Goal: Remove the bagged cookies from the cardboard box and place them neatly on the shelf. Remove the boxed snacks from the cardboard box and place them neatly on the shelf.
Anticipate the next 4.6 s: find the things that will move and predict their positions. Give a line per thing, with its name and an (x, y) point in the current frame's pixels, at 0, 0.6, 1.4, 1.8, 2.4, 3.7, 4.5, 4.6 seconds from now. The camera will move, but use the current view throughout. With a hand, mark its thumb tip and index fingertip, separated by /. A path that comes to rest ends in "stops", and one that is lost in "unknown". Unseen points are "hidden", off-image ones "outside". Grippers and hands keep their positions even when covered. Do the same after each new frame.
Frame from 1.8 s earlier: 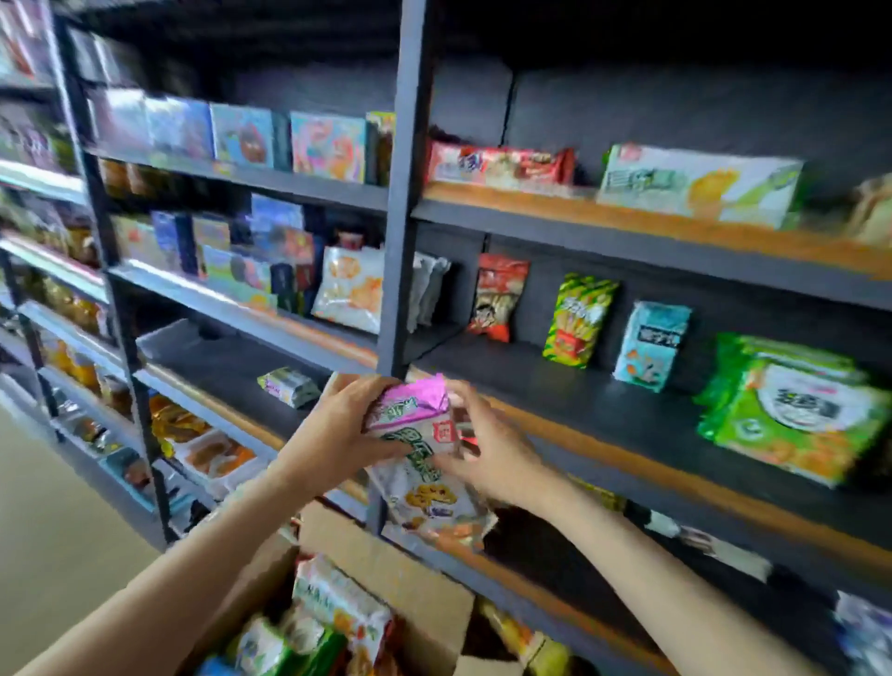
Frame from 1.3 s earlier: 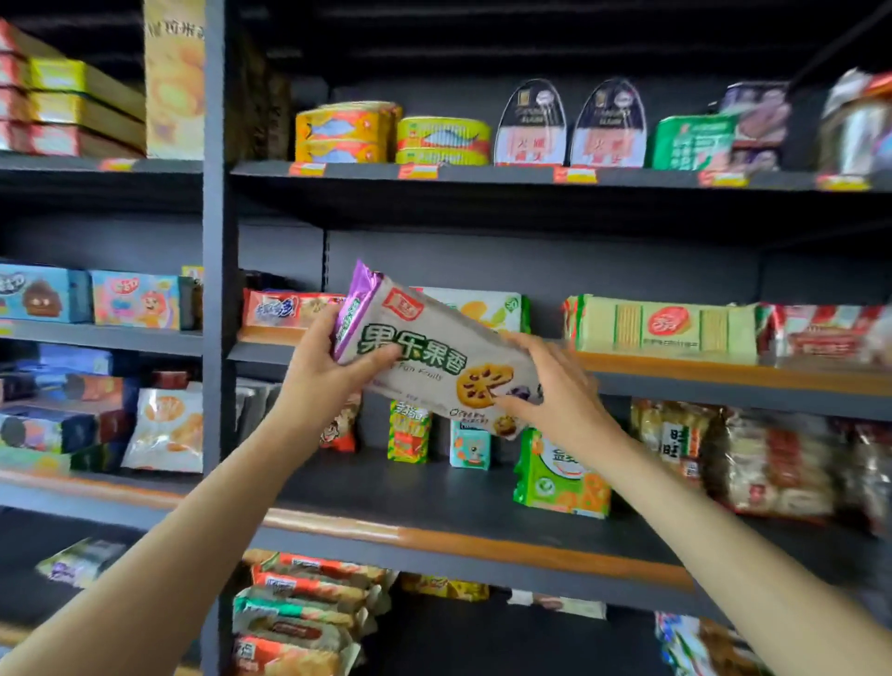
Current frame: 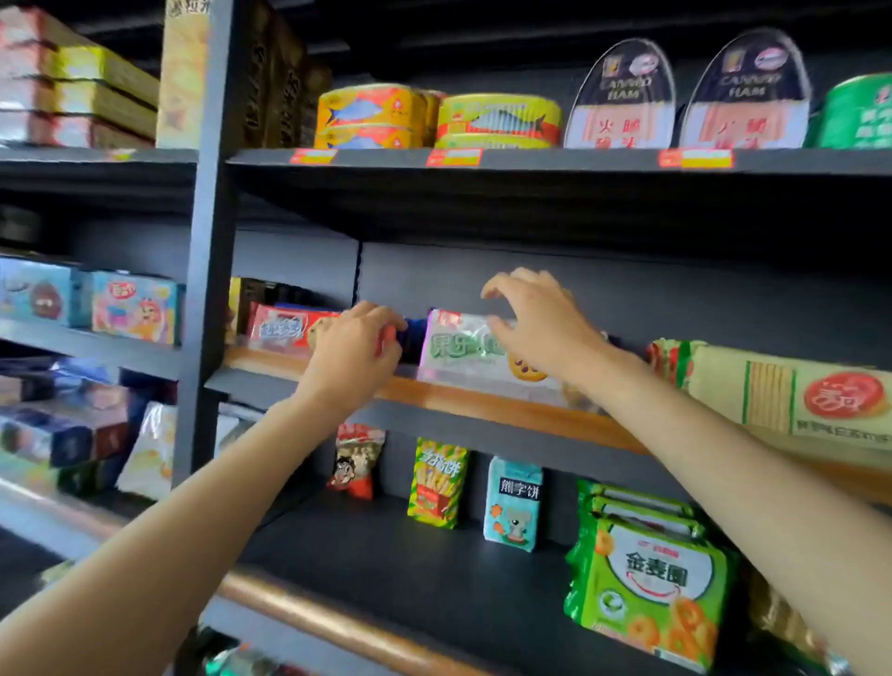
blue chocolate chip cookie pack: outside outside outside outside outside (304, 313) hidden hidden
left hand: (392, 334)/(402, 320) outside outside outside outside (291, 332)/(281, 308) outside outside
right hand: (493, 309)/(483, 291) outside outside outside outside (357, 352)/(354, 291) outside outside

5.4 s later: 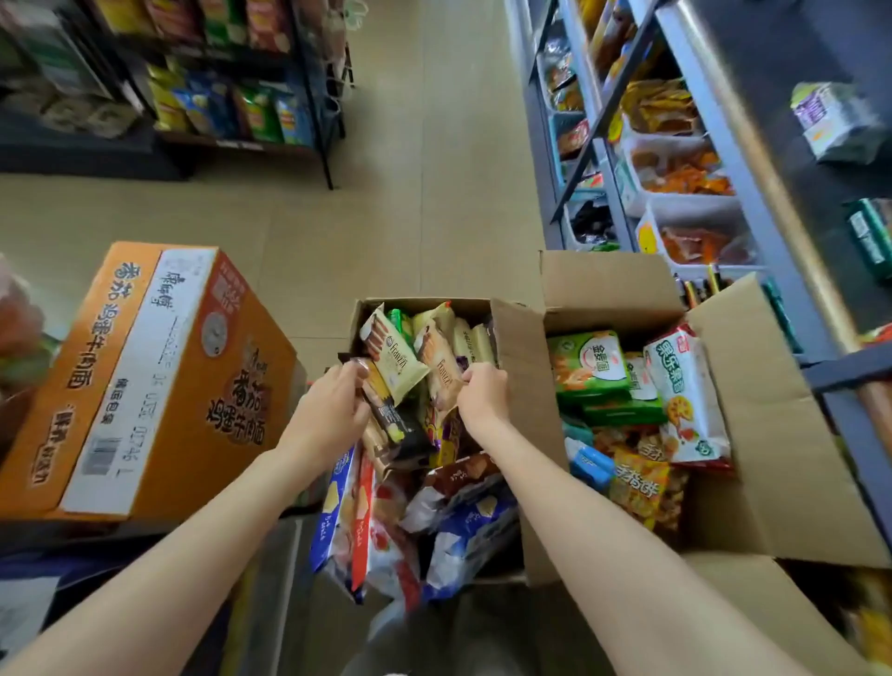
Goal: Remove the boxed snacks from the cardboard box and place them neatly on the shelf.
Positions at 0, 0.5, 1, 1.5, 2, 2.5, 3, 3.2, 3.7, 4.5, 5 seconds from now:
tan Franzzi cookie pack: (442, 371) (801, 488) outside outside outside hidden hidden hidden hidden hidden hidden
brown and white wafer bag: (453, 488) (453, 488) (453, 488) (453, 488) (453, 488) (453, 488) (457, 477) (468, 474) (586, 450) hidden hidden
left hand: (365, 391)/(368, 367) (651, 463)/(706, 394) outside outside outside (761, 611)/(765, 582) (472, 492)/(444, 451) (464, 482)/(451, 435) (622, 391)/(577, 373) unknown
right hand: (471, 384)/(464, 382) (866, 482)/(837, 469) outside outside outside outside (503, 456)/(485, 415) (521, 469)/(506, 441) (536, 530)/(617, 431) unknown

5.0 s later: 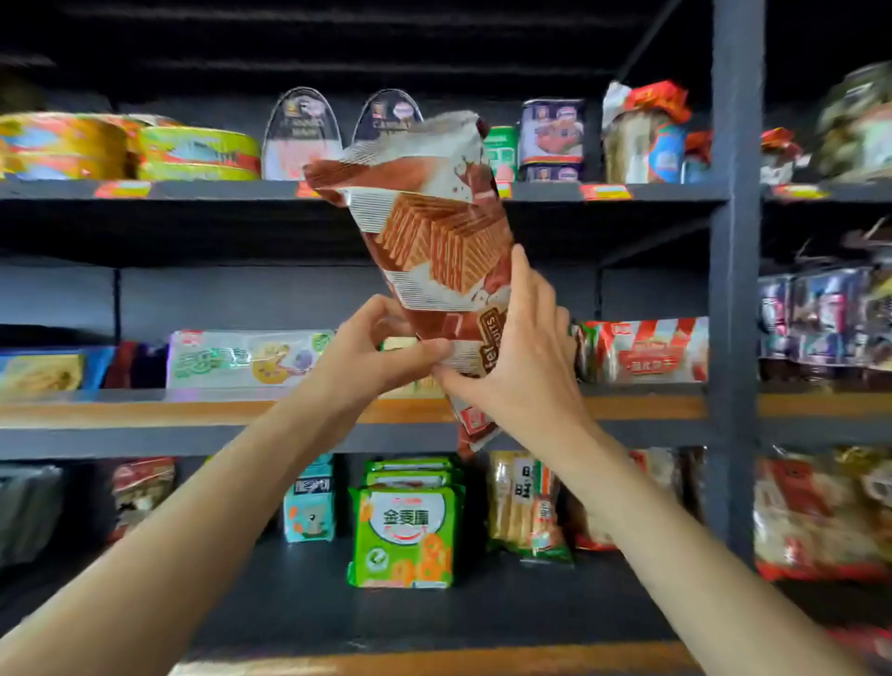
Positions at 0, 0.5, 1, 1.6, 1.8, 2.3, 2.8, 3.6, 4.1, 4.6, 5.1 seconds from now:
brown and white wafer bag: (439, 272) (654, 179) outside (769, 314) (714, 331) (686, 350) (703, 354) (658, 362) (651, 357) (655, 359) (684, 348)
left hand: (459, 355)/(431, 329) (608, 177)/(603, 160) (778, 249)/(802, 214) (788, 353)/(764, 331) (755, 365)/(727, 338) (735, 361)/(706, 367) (731, 335)/(712, 327) (687, 365)/(675, 327) (685, 374)/(664, 312) (693, 369)/(668, 321) (656, 453)/(633, 427)
right hand: (423, 361)/(517, 235) (662, 280)/(735, 144) outside (811, 359)/(800, 258) (759, 361)/(753, 270) (730, 371)/(696, 305) (759, 346)/(744, 311) (747, 331)/(723, 330) (754, 370)/(723, 314) (769, 354)/(731, 307) (727, 351)/(708, 309)

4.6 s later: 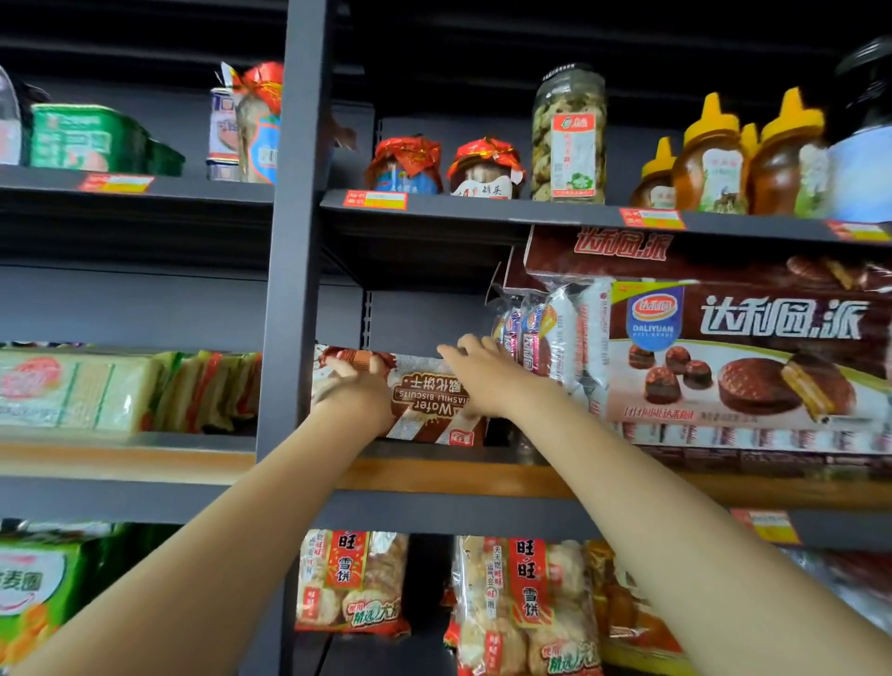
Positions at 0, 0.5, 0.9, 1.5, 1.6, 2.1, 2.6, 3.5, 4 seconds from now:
brown and white wafer bag: (404, 397) (447, 387) stops
blue and white wafer bag: hidden hidden hidden hidden hidden hidden hidden outside (399, 294)
left hand: (371, 414)/(369, 354) (7, 546)/(51, 499) unknown
right hand: (468, 402)/(437, 342) (128, 402)/(105, 340) outside unknown

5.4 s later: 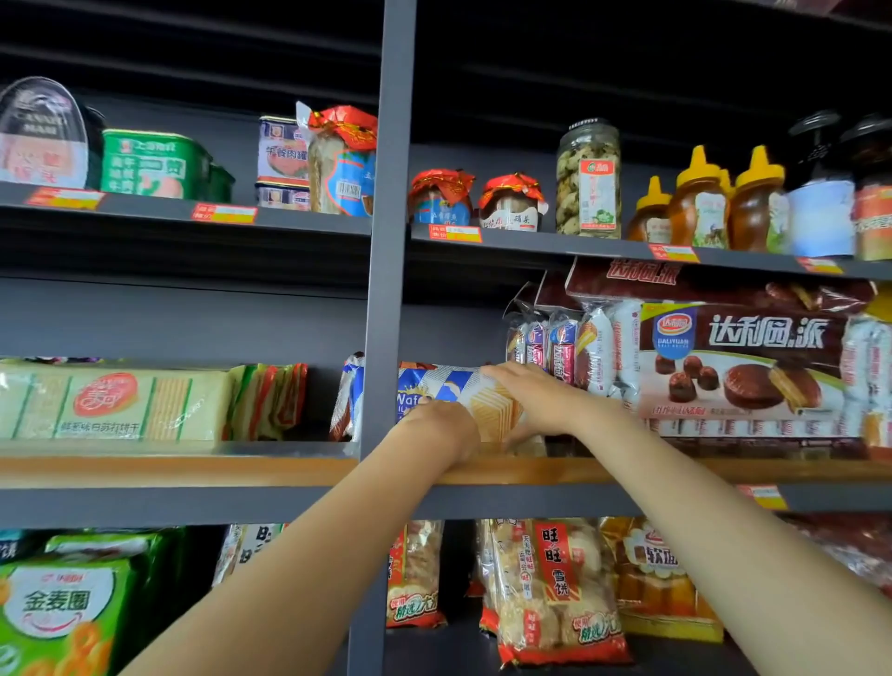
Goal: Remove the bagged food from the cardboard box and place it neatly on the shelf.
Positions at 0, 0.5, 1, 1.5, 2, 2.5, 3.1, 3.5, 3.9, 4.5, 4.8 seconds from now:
blue and white wafer bag: (439, 401) (416, 418) hidden hidden hidden hidden hidden hidden hidden hidden hidden
left hand: (463, 420)/(448, 422) (373, 455)/(390, 437) unknown
right hand: (496, 450)/(477, 361) (471, 343)/(447, 302) outside unknown

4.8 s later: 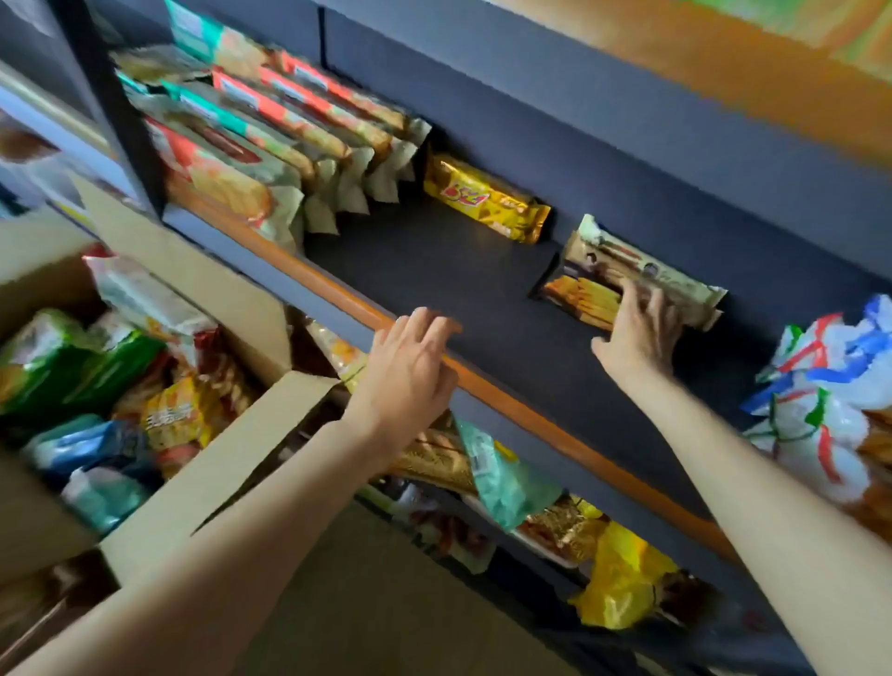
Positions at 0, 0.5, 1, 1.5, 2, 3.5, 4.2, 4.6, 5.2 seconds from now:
black Franzzi cookie pack: (592, 300) hidden hidden hidden (615, 312) stops
tan Franzzi cookie pack: outside outside outside outside (160, 322) hidden hidden hidden hidden
left hand: (446, 365)/(451, 339) outside outside outside (66, 320)/(122, 222) outside outside outside unknown
right hand: (596, 340)/(626, 282) outside outside outside (115, 382)/(146, 266) outside outside outside unknown

